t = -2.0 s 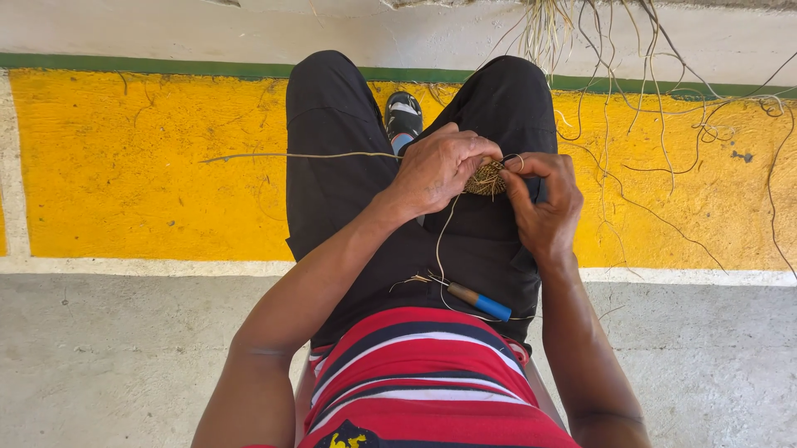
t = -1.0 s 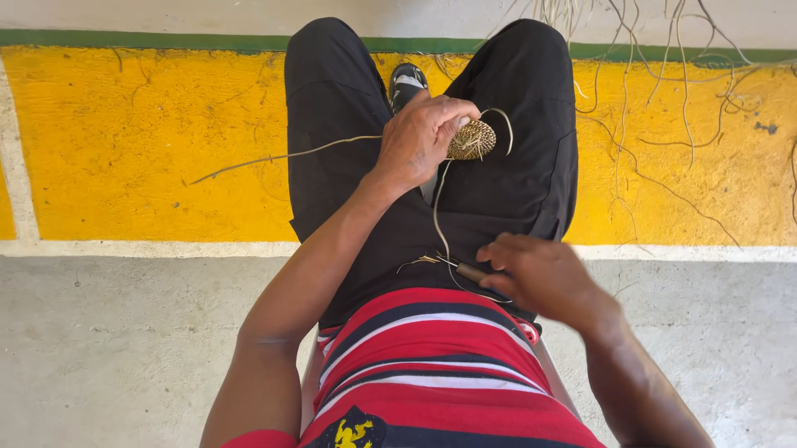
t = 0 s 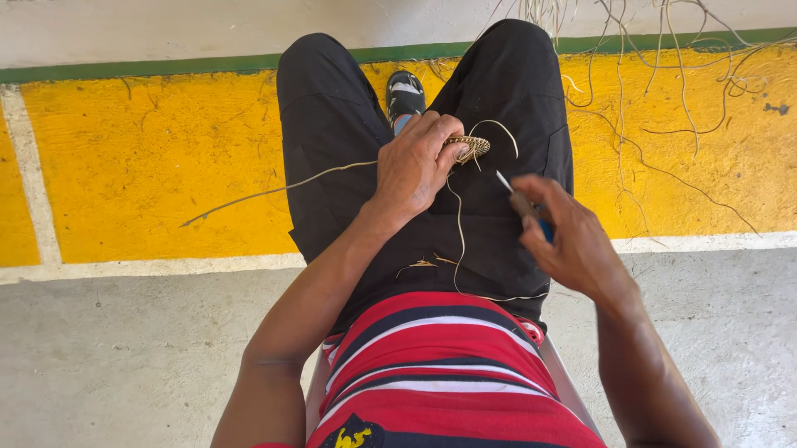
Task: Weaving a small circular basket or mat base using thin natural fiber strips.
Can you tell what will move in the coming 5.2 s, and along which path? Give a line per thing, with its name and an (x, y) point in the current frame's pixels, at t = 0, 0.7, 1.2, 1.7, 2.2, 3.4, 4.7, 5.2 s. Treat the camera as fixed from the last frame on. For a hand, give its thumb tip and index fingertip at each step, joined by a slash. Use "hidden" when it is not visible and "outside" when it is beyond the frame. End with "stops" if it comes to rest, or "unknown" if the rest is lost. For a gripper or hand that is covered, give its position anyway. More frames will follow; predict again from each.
round woven fiber base: (467, 148) (471, 152) (469, 148) (472, 151) (475, 155) hidden (458, 179) (463, 178)
blue-handled awl: (528, 212) (496, 188) (497, 182) (490, 175) (491, 186) (492, 178) (477, 278) (477, 278)
left hand: (467, 145)/(458, 134) (469, 153)/(461, 147) (466, 148)/(466, 124) (465, 152)/(470, 135) (466, 163)/(474, 142) (470, 160)/(475, 142) (450, 185)/(442, 174) (459, 178)/(469, 166)
right hand: (519, 227)/(513, 193) (485, 186)/(485, 157) (487, 181)/(483, 147) (481, 181)/(479, 150) (477, 187)/(475, 156) (488, 187)/(483, 159) (469, 191)/(478, 186) (504, 168)/(499, 173)

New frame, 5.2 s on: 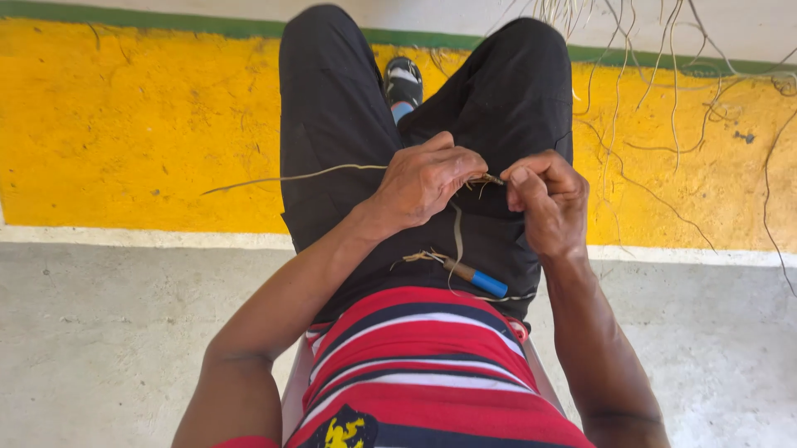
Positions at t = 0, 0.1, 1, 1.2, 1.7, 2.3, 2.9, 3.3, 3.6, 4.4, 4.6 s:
left hand: (469, 178)/(482, 167) (475, 179)/(484, 167) (465, 159)/(493, 143) (466, 160)/(494, 144) (465, 159)/(492, 133) (478, 158)/(482, 140) (467, 174)/(478, 162) (471, 182)/(472, 170) (468, 180)/(476, 172) (468, 175)/(477, 164) (474, 168)/(477, 162)
right hand: (515, 172)/(508, 177) (525, 169)/(518, 174) (497, 173)/(509, 167) (499, 173)/(509, 168) (500, 170)/(511, 169) (491, 169)/(499, 166) (513, 168)/(511, 158) (489, 179)/(487, 166) (491, 174)/(492, 172) (524, 131)/(522, 146) (535, 154)/(529, 166)

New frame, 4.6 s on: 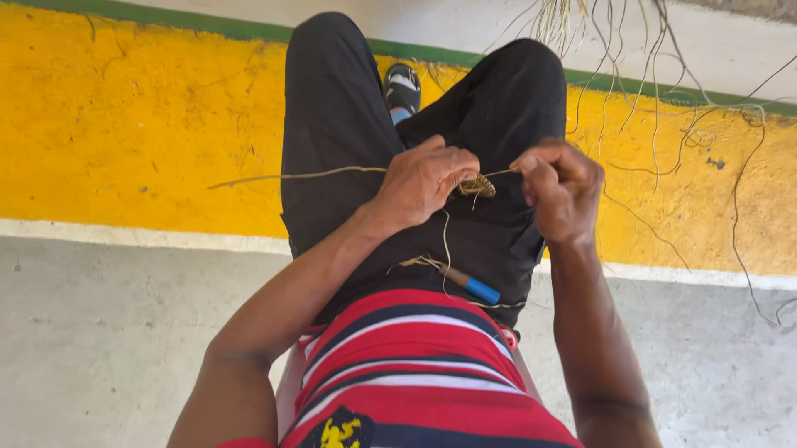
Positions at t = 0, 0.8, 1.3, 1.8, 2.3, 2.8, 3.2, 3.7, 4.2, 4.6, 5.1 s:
left hand: (470, 175)/(474, 169) (473, 167)/(487, 149) (471, 169)/(486, 147) (468, 173)/(465, 166) (473, 167)/(472, 163) (473, 175)/(480, 169) (475, 172)/(487, 170) (477, 171)/(491, 168) (466, 181)/(487, 172) (473, 173)/(479, 159) (473, 181)/(474, 176)
right hand: (530, 164)/(524, 175) (486, 188)/(496, 183) (484, 183)/(496, 176) (482, 173)/(477, 164) (492, 164)/(483, 162) (514, 159)/(507, 175) (492, 199)/(496, 184) (499, 186)/(505, 181) (493, 172)/(484, 155) (504, 131)/(504, 127) (481, 146)/(501, 154)

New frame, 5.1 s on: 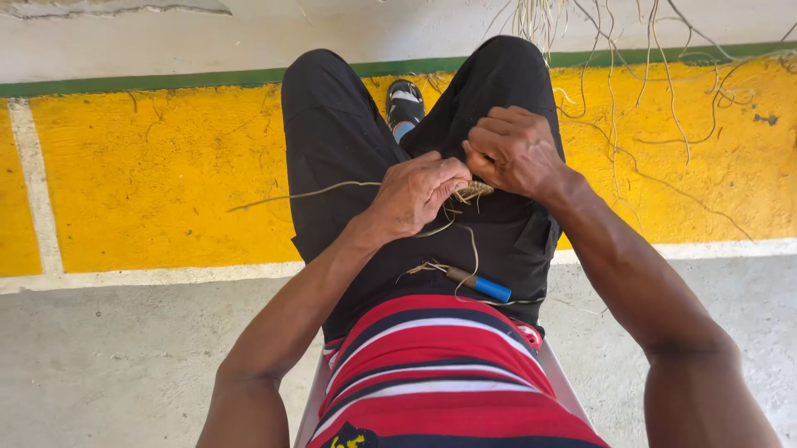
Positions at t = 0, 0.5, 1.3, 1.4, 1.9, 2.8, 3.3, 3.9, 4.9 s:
round woven fiber base: (472, 189) (441, 194) (426, 197) (429, 197) (443, 195) (467, 198) (461, 194) stops
left hand: (463, 184)/(463, 179) (436, 202)/(432, 180) (408, 195)/(408, 179) (409, 197)/(409, 183) (421, 199)/(421, 178) (462, 194)/(463, 184) (456, 191)/(470, 178) (450, 192)/(469, 177) (452, 183)/(455, 179)
right hand: (467, 148)/(488, 153) (456, 204)/(458, 186) (459, 208)/(445, 199) (461, 206)/(442, 193) (463, 204)/(466, 167) (486, 168)/(483, 178) (470, 201)/(476, 188) (464, 190)/(486, 164) (460, 180)/(458, 177)

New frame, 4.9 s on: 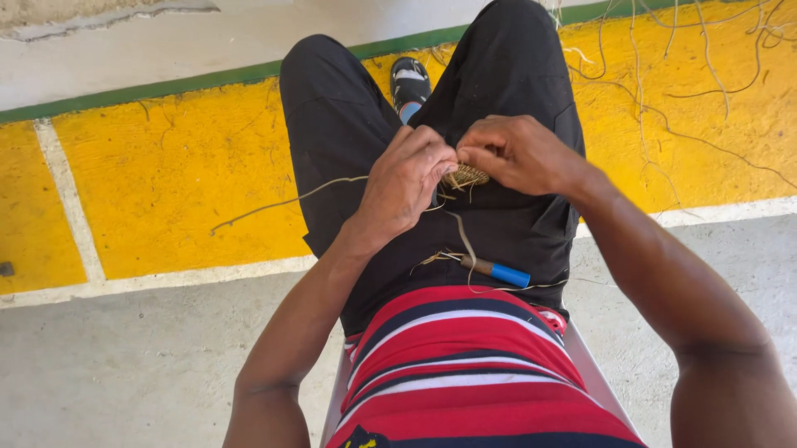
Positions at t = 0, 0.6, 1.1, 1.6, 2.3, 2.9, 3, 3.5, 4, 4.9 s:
round woven fiber base: (463, 175) (452, 168) (447, 169) (454, 166) (466, 152) (387, 125) (349, 117) (399, 107) (392, 84) (436, 126)
small wooden-handled knife: hidden hidden hidden hidden hidden hidden hidden outside outside (502, 39)
left hand: (453, 164)/(456, 161) (447, 161)/(445, 151) (438, 165)/(435, 151) (445, 169)/(444, 151) (471, 172)/(460, 151) (369, 123)/(376, 110) (325, 117)/(336, 110) (378, 79)/(389, 88) (363, 73)/(374, 67) (430, 102)/(422, 101)
right hand: (464, 159)/(461, 156) (464, 169)/(460, 152) (467, 165)/(456, 149) (468, 164)/(462, 151) (479, 148)/(476, 135) (492, 141)/(492, 122) (496, 154)/(496, 144) outside outside (497, 53)/(493, 51)

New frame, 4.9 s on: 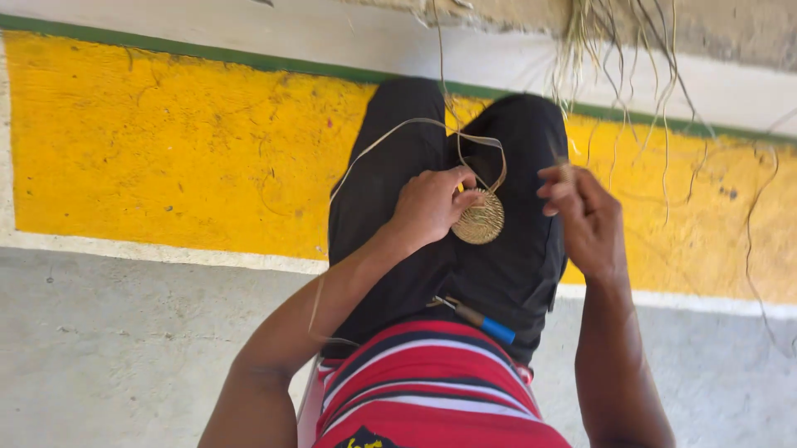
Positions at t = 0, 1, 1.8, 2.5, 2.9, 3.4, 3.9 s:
round woven fiber base: (477, 217) (483, 237) (491, 224) stops
small wooden-handled knife: (563, 172) (482, 272) (523, 264) (569, 317) (570, 319) (563, 303) (567, 272)
thin cut fiber strip: hidden (400, 233) (457, 194) (462, 211) (455, 212) (437, 218) (432, 209)
left hand: (482, 197)/(470, 190) (464, 269)/(474, 259) (488, 231)/(487, 238) (368, 85)/(372, 100) (346, 73)/(353, 87) (313, 100)/(319, 110) (432, 216)/(431, 203)
right hand: (557, 183)/(549, 175) (475, 282)/(490, 268) (491, 261)/(493, 258) (536, 325)/(538, 334) (538, 324)/(545, 336) (525, 305)/(533, 311) (529, 274)/(530, 271)

